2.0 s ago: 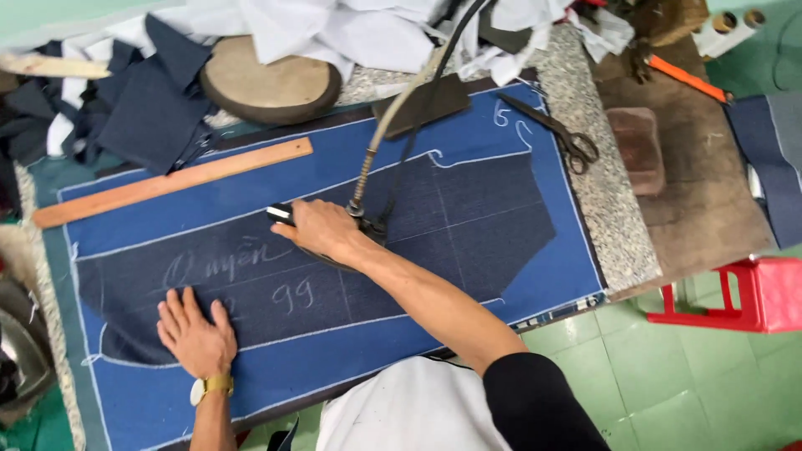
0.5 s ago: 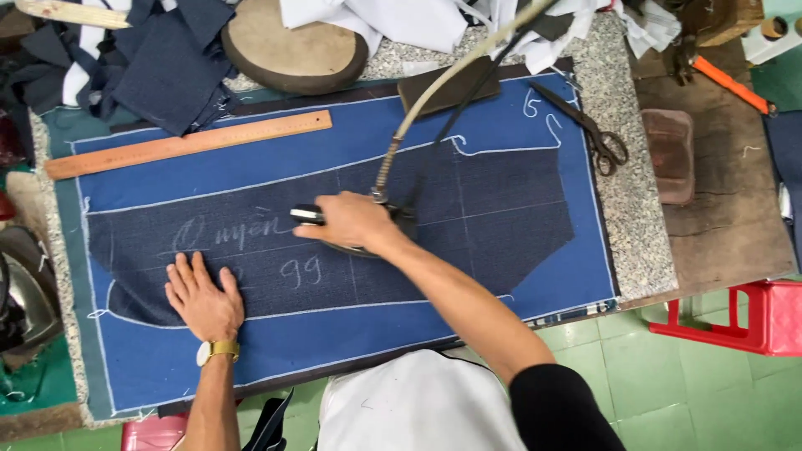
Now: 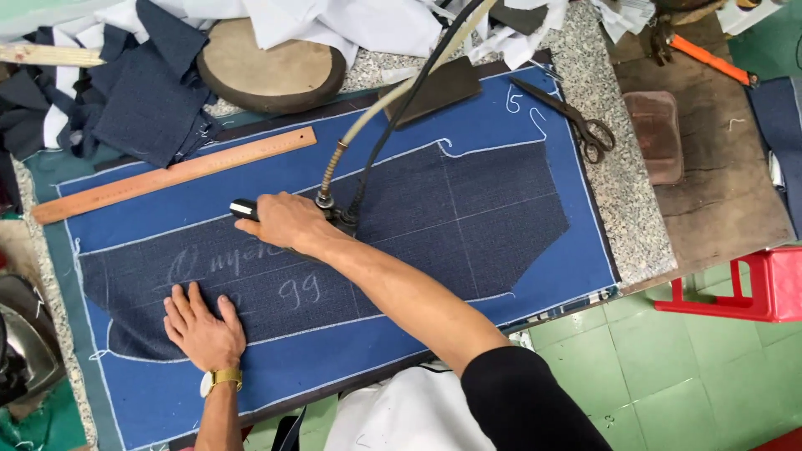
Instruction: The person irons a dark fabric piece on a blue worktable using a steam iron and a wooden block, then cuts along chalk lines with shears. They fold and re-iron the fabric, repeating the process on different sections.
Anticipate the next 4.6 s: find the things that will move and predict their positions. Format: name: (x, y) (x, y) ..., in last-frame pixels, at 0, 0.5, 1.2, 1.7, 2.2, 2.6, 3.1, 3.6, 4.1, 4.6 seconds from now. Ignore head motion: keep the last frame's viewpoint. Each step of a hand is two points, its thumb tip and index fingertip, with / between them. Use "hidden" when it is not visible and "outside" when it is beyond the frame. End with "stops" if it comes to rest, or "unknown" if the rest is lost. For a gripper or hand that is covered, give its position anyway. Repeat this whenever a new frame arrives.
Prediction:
steam iron with black handle and hose: (294, 227) (476, 186) (532, 228) (358, 305) (434, 280) (556, 230) (569, 191) (451, 221) (300, 222) (335, 296)
right hand: (237, 225)/(265, 218) (446, 146)/(458, 172) (506, 194)/(526, 208) (298, 328)/(326, 315) (389, 266)/(411, 266) (538, 188)/(552, 204) (548, 148)/(571, 171) (411, 210)/(429, 204) (239, 225)/(270, 220) (274, 324)/(304, 311)

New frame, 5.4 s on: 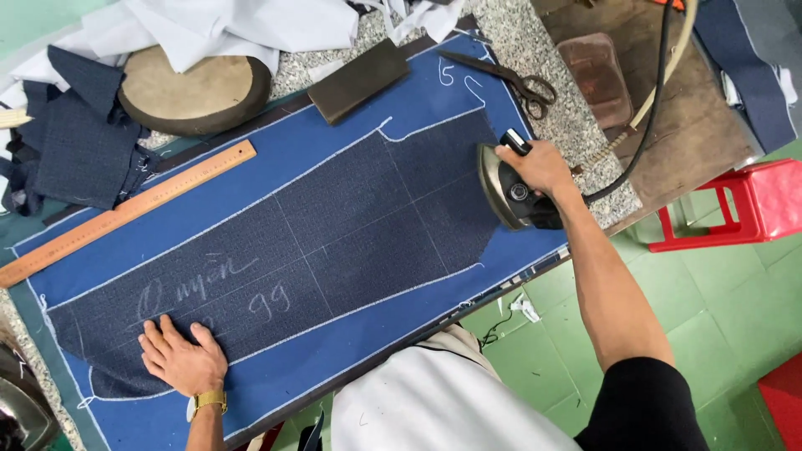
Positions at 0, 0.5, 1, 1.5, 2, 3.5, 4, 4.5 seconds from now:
steam iron with black handle and hose: (520, 188) (419, 233) (365, 198) (514, 153) (467, 200) (595, 190) (645, 65) (632, 67)
left hand: (194, 325)/(163, 317) (195, 328)/(163, 319) (196, 328)/(163, 320) (195, 326)/(164, 318) (195, 328)/(165, 319) (350, 248)/(323, 244) (348, 247)/(321, 238) (351, 241)/(321, 234)
right hand: (495, 148)/(528, 143) (367, 241)/(384, 239) (315, 183)/(341, 194) (492, 112)/(509, 134) (427, 187)/(445, 191) (575, 156)/(602, 171) (637, 19)/(663, 53) (578, 66)/(572, 57)

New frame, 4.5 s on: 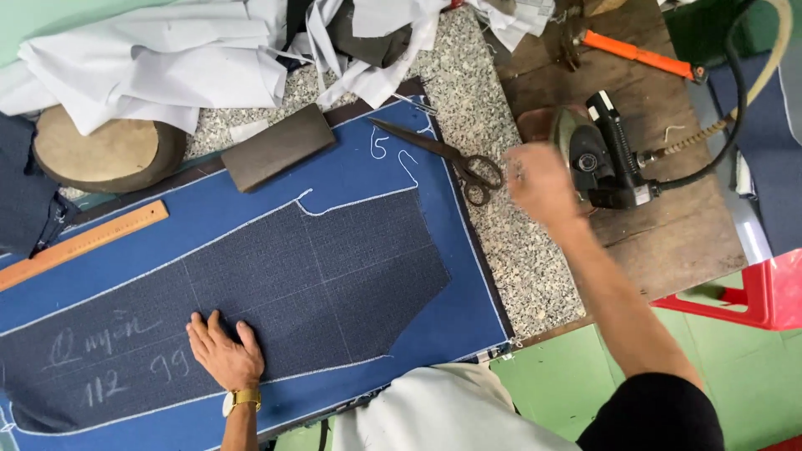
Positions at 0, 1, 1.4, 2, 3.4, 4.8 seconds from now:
dark navy trouser panel with chalk marks: (200, 326) (200, 326) (200, 326) (200, 326) (200, 326) (240, 319)
large dark tailor's shears: (451, 155) (483, 275) (467, 259) (443, 251) (419, 266) (346, 346)
left hand: (242, 324)/(214, 312) (240, 327)/(214, 316) (240, 327)/(214, 316) (241, 326)/(214, 317) (228, 337)/(207, 323) (216, 367)/(212, 363)
right hand: (510, 167)/(504, 158) (490, 297)/(486, 288) (463, 283)/(471, 273) (442, 279)/(449, 265) (416, 311)/(415, 291) (336, 387)/(339, 364)

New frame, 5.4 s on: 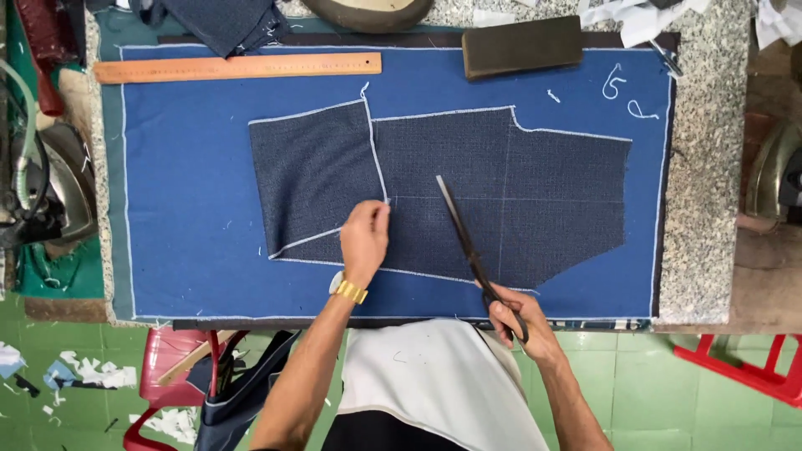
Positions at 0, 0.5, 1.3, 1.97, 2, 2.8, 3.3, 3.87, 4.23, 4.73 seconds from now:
dark navy trouser panel with chalk marks: (426, 197) (426, 198) (431, 195) (425, 194) (425, 193) (419, 194) (442, 190) stops
large dark tailor's shears: (477, 268) (420, 281) (455, 265) (447, 247) (441, 242) (381, 243) (561, 205) (653, 101) (652, 85) (662, 93)
left hand: (385, 207)/(385, 209) (353, 206)/(358, 209) (348, 160)/(348, 166) (351, 91)/(352, 98) (347, 95)/(349, 103) (321, 153)/(326, 156) (152, 158)/(152, 157) (334, 370)/(327, 363) (358, 347)/(353, 359) (436, 243)/(441, 245)
right hand: (490, 302)/(481, 284) (444, 311)/(436, 300) (465, 296)/(456, 274) (457, 282)/(448, 259) (454, 280)/(443, 257) (396, 267)/(394, 255) (544, 236)/(557, 212) (639, 130)/(655, 101) (658, 125)/(665, 95) (585, 180)/(591, 161)

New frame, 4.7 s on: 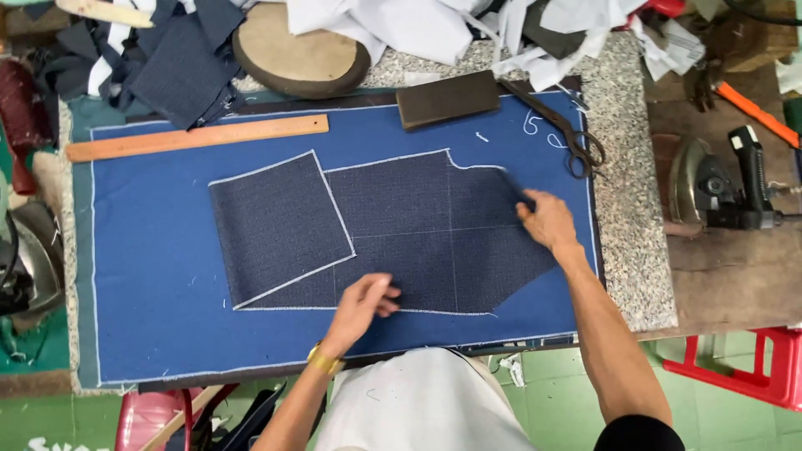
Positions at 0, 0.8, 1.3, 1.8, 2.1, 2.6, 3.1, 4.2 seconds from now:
dark navy trouser panel with chalk marks: (388, 233) (401, 335) (361, 290) (328, 144) (352, 208) (339, 220) (330, 276) (320, 249)
left hand: (383, 279)/(390, 280) (447, 370)/(453, 371) (204, 286)/(189, 286) (10, 261)/(19, 283) (144, 273)/(158, 242) (133, 297)/(146, 263) (120, 345)/(134, 322) (177, 277)/(186, 302)
right hand: (518, 208)/(522, 191) (502, 340)/(421, 306) (502, 242)/(497, 226) (592, 150)/(589, 141) (532, 249)/(519, 220) (547, 262)/(535, 231) (546, 292)/(534, 274) (545, 246)/(532, 270)

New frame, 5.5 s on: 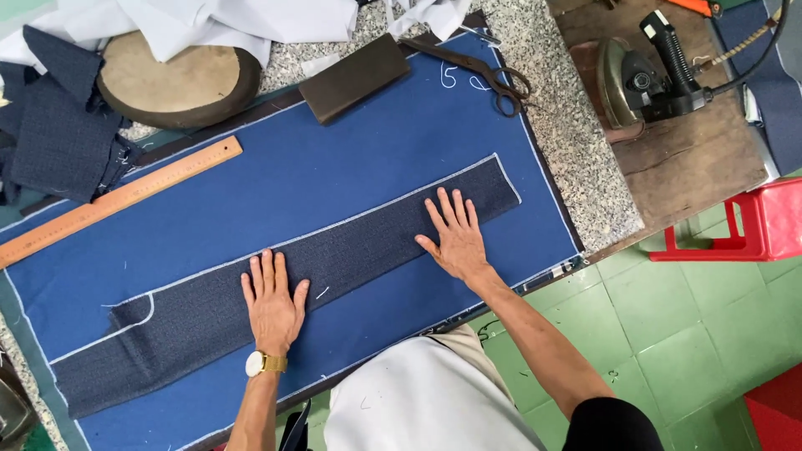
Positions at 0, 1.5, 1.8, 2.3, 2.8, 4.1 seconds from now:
steam iron with black handle and hose: (648, 79) (648, 79) (651, 73) (678, 96) (537, 197) (437, 255)
left hand: (307, 281)/(280, 255) (377, 274)/(347, 249) (396, 271)/(370, 250) (400, 271)/(371, 250) (398, 275)/(366, 254) (210, 330)/(174, 311)
right hand: (415, 238)/(426, 201) (639, 94)/(680, 50) (642, 65)/(665, 45) (673, 59)/(687, 75) (510, 195)/(512, 168) (408, 282)/(409, 254)

